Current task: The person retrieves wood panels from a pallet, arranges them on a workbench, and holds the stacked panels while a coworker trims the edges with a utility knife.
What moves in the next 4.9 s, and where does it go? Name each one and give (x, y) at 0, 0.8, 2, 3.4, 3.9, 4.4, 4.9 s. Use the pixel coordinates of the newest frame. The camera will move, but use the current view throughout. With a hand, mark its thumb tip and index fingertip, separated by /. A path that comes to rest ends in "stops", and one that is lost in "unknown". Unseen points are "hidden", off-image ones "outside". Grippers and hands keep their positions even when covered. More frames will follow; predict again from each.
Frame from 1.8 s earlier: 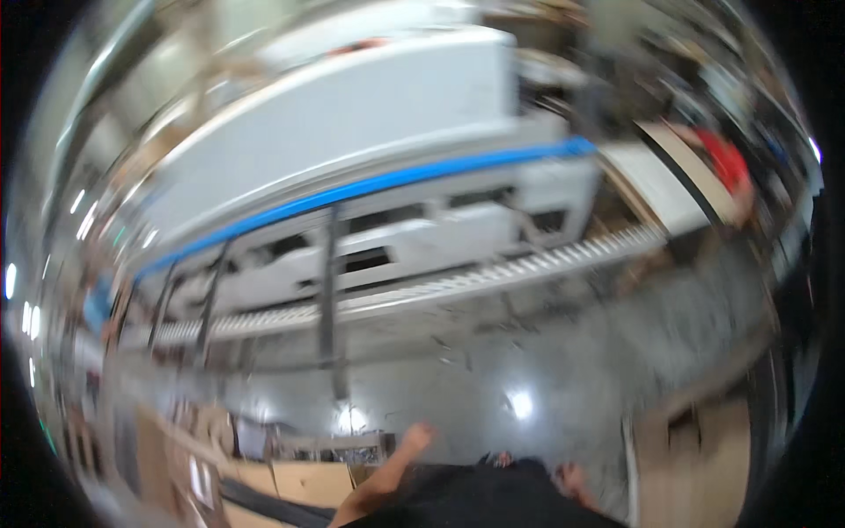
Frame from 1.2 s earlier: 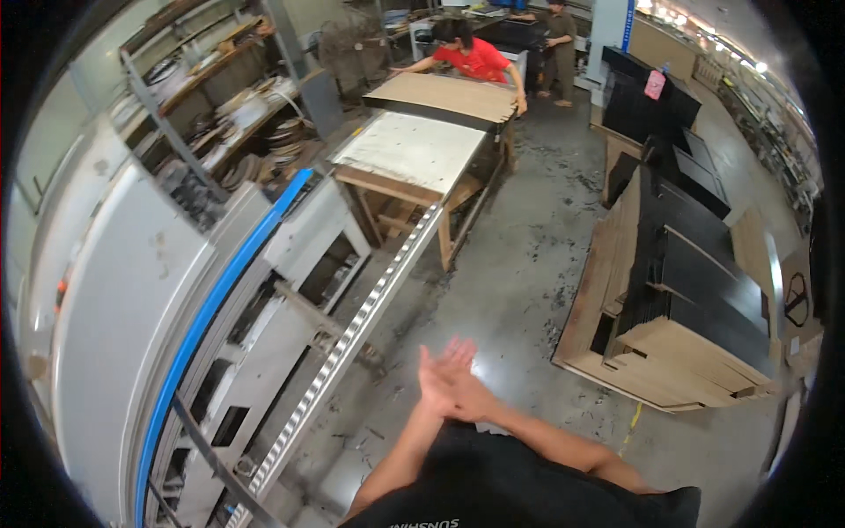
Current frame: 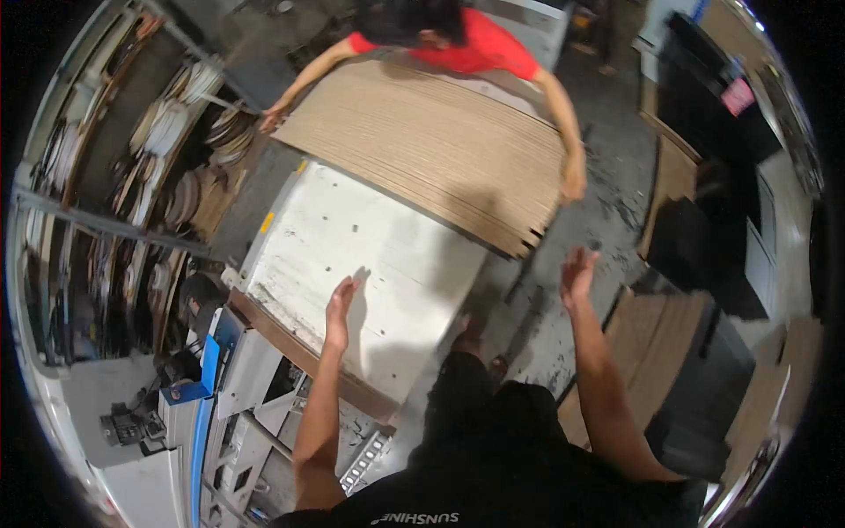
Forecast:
stack of wood panels: (422, 152) (390, 141) (436, 150) (397, 127) (391, 120) (390, 115) (390, 112)
left hand: (338, 294)/(351, 278) (262, 131)/(280, 132) (388, 213)/(383, 224) (393, 166)/(351, 180) (394, 175)/(350, 194) stops
right hand: (598, 254)/(579, 248) (588, 249)/(573, 264) (479, 130)/(482, 116) (426, 106)/(454, 93) stops

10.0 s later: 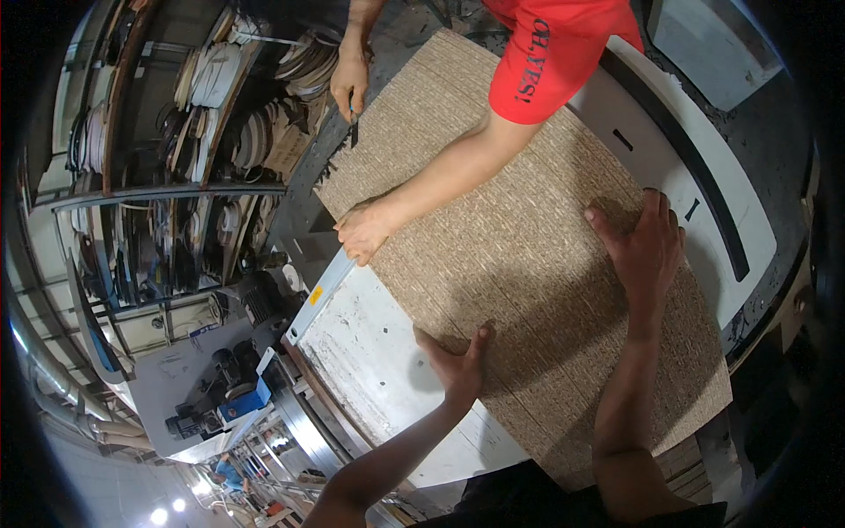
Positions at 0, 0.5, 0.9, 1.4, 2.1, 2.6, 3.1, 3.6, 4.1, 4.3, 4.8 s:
stack of wood panels: (520, 251) (519, 253) (519, 251) (519, 251) (532, 265) (540, 270) (539, 271) (542, 277) (544, 269) (552, 269) (569, 283)
left hand: (487, 328)/(416, 319) (486, 329)/(416, 318) (487, 329)/(418, 317) (486, 329)/(415, 321) (487, 319)/(423, 310) (484, 315)/(420, 307) (484, 316)/(422, 307) (486, 314)/(425, 303) (494, 300)/(427, 297) (474, 347)/(423, 334) (505, 463)/(497, 446)
right hand: (588, 215)/(645, 197) (589, 214)/(646, 193) (590, 214)/(646, 197) (590, 214)/(645, 199) (589, 205)/(650, 175) (586, 202)/(644, 176) (586, 202)/(643, 184) (590, 198)/(643, 180) (596, 181)/(650, 157) (595, 174)/(647, 151) (704, 319)/(742, 289)

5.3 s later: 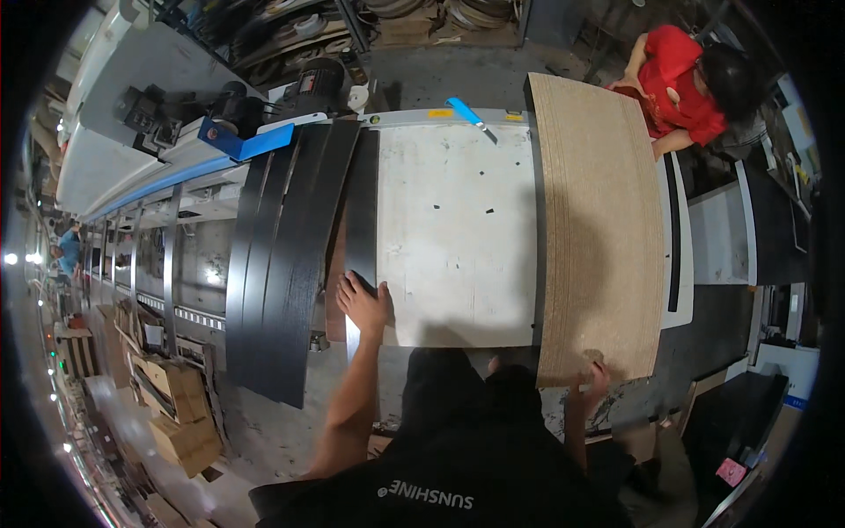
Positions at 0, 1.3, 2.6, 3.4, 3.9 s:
stack of wood panels: (601, 231) (525, 225) stops
long black panel strip: (360, 244) (393, 277) (190, 430) (165, 421) (132, 407)
left hand: (383, 285)/(348, 273) (415, 391)/(374, 380) (280, 480)/(264, 487) (213, 437)/(214, 447) (159, 415)/(159, 433)
right hand: (576, 371)/(590, 366) (570, 342)/(575, 334) (243, 380)/(233, 358) (357, 351)/(398, 345) (353, 418)/(381, 417)

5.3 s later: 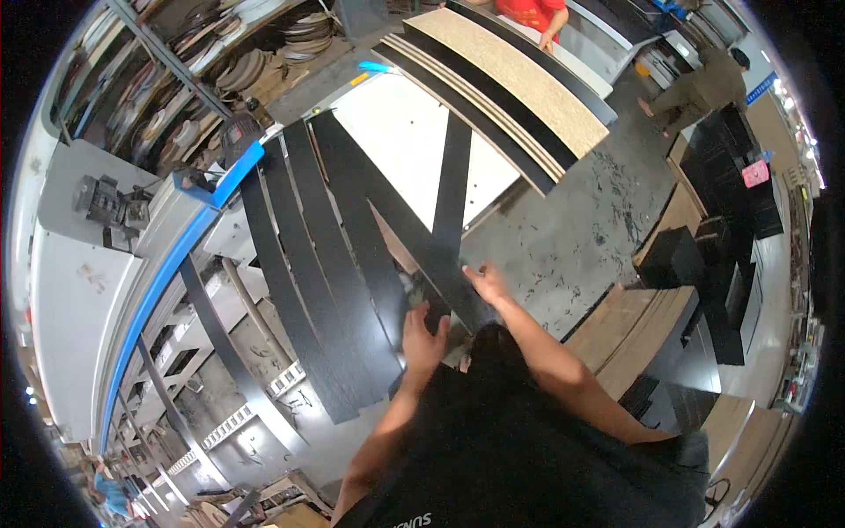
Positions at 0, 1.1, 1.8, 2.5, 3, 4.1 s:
stack of wood panels: (502, 95) (514, 83) (507, 59) (518, 68) (510, 67) (500, 69)
long black panel strip: (396, 218) (458, 121) (472, 99) hidden hidden hidden
left hand: (444, 319)/(423, 305) (497, 134)/(473, 155) (511, 119)/(482, 127) (503, 119)/(490, 120) (475, 124)/(453, 123) (506, 116)/(488, 117)
right hand: (463, 265)/(482, 266) (555, 189)/(549, 201) (580, 170)/(590, 144) (568, 155)/(581, 136) (572, 135)/(585, 113) (561, 119)/(579, 104)

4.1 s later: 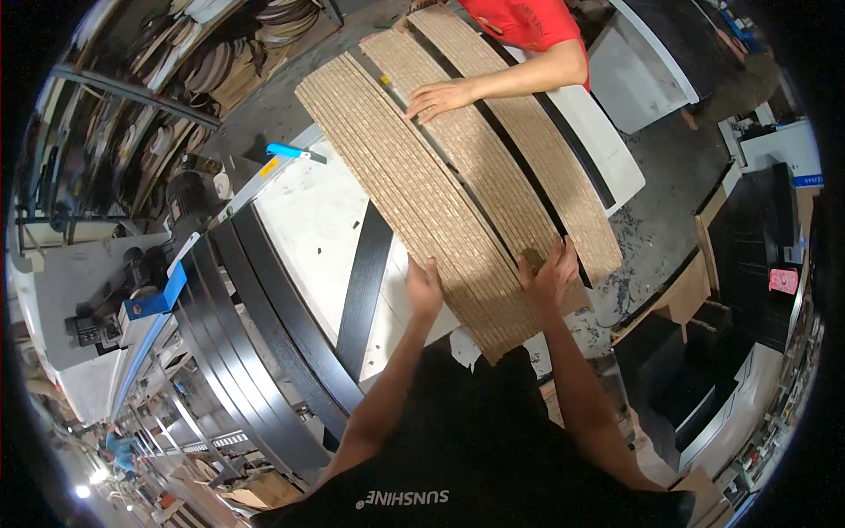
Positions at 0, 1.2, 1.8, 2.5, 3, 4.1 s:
stack of wood panels: (416, 211) (417, 212) (415, 226) (408, 228) (403, 223) (406, 230)
small stack of wood panels: (478, 165) (478, 165) (478, 165) (488, 193) (499, 194) (489, 186)
left hand: (431, 258)/(415, 243) (429, 262)/(416, 251) (416, 263)/(400, 257) (405, 266)/(390, 262) (408, 268)/(391, 266) (413, 264)/(386, 267)
right hand: (521, 255)/(560, 234) (496, 301)/(538, 276) (594, 280)/(582, 289) (590, 279)/(557, 262) (575, 300)/(573, 285) (538, 315)/(552, 296)

